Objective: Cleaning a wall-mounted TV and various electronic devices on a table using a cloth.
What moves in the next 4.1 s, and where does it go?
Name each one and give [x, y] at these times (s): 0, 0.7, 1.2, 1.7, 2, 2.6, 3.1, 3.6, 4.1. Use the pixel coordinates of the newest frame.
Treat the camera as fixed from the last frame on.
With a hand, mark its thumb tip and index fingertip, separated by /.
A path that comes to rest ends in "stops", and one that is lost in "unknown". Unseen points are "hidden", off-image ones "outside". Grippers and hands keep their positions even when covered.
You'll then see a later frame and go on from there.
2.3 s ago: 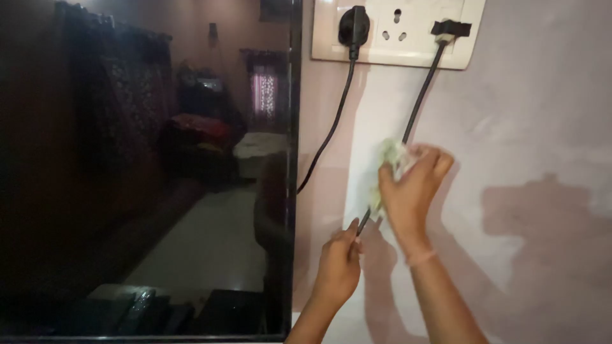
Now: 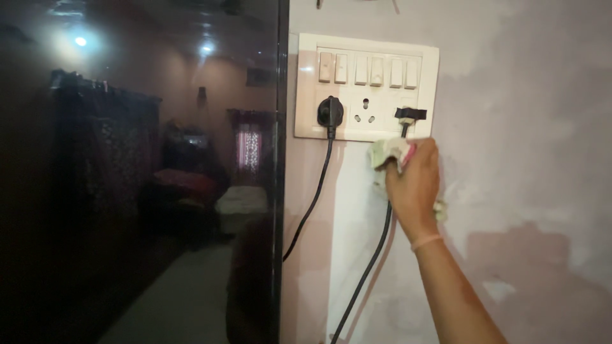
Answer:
pink, white and pale green cloth: [392, 158] [349, 259] [347, 143] [321, 173] [312, 201] [307, 225] [334, 207] [370, 182] [422, 147]
right hand: [391, 163]/[410, 146] [354, 267]/[372, 246] [339, 149]/[371, 142] [320, 179]/[332, 165] [313, 208]/[325, 197] [267, 302]/[272, 288] outside [339, 261]/[330, 251] [425, 164]/[433, 147]

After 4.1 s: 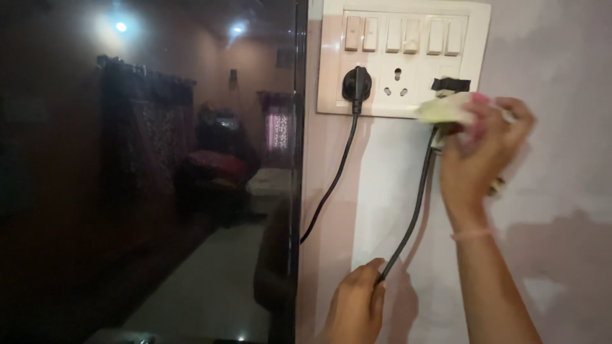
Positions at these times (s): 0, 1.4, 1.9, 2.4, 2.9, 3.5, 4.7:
pink, white and pale green cloth: [455, 113] [379, 249] [382, 273] [372, 307] outside outside outside
left hand: [380, 284]/[379, 260] [353, 314]/[345, 303] outside/[344, 325] outside outside outside outside
right hand: [459, 131]/[468, 111] [376, 248]/[379, 247] [381, 274]/[396, 268] [380, 290]/[380, 292] outside outside outside

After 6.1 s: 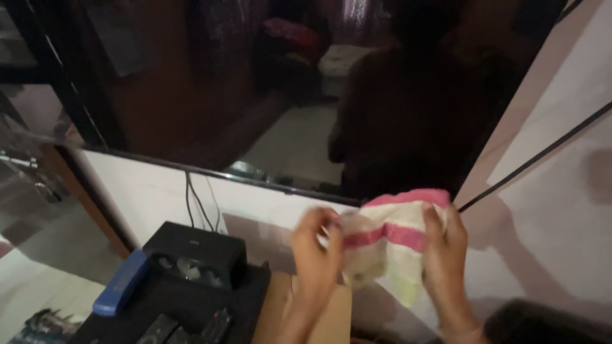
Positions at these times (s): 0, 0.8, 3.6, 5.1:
pink, white and pale green cloth: [392, 237] [444, 100] outside [336, 164]
left hand: [333, 224]/[338, 219] [328, 148]/[324, 134] [322, 171]/[303, 161] [280, 195]/[257, 167]
right hand: [421, 213]/[415, 210] [436, 115]/[452, 95] [254, 12]/outside [333, 195]/[311, 178]

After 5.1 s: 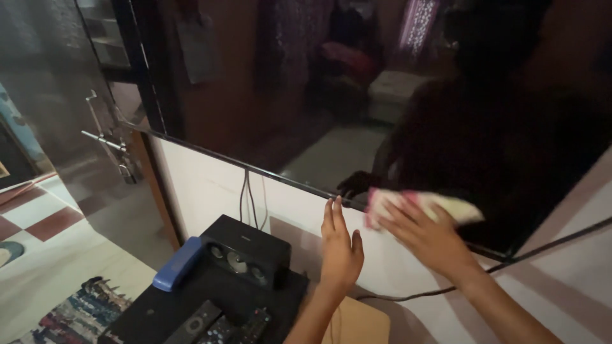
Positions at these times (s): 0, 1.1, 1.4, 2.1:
pink, white and pale green cloth: [417, 208] [380, 219] [333, 192] [437, 199]
left hand: [354, 232]/[336, 199] [281, 207]/[273, 190] [268, 185]/[263, 180] [302, 183]/[286, 179]
right hand: [407, 241]/[386, 218] [360, 237]/[340, 218] [321, 216]/[305, 202] [409, 238]/[409, 213]

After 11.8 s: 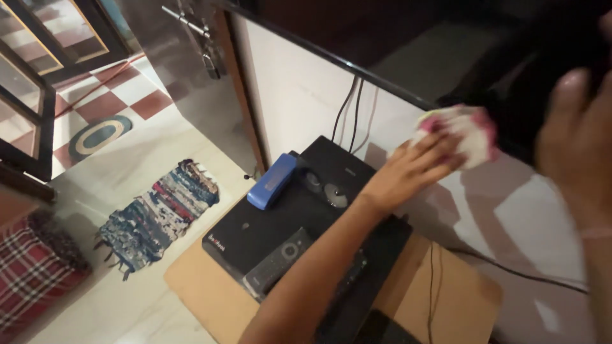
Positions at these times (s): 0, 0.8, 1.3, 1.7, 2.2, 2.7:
pink, white and pale green cloth: [459, 136] [365, 173] [365, 175] [379, 186] [337, 159] [323, 145]
left hand: [425, 171]/[462, 153] [342, 173]/[340, 153] [329, 172]/[312, 150] [331, 172]/[306, 148] [303, 148]/[293, 143] [289, 150]/[286, 144]
right hand: [569, 80]/[567, 58] [352, 181]/[367, 153] [353, 186]/[371, 156] [370, 197]/[385, 170] [330, 183]/[331, 153] [305, 165]/[319, 134]

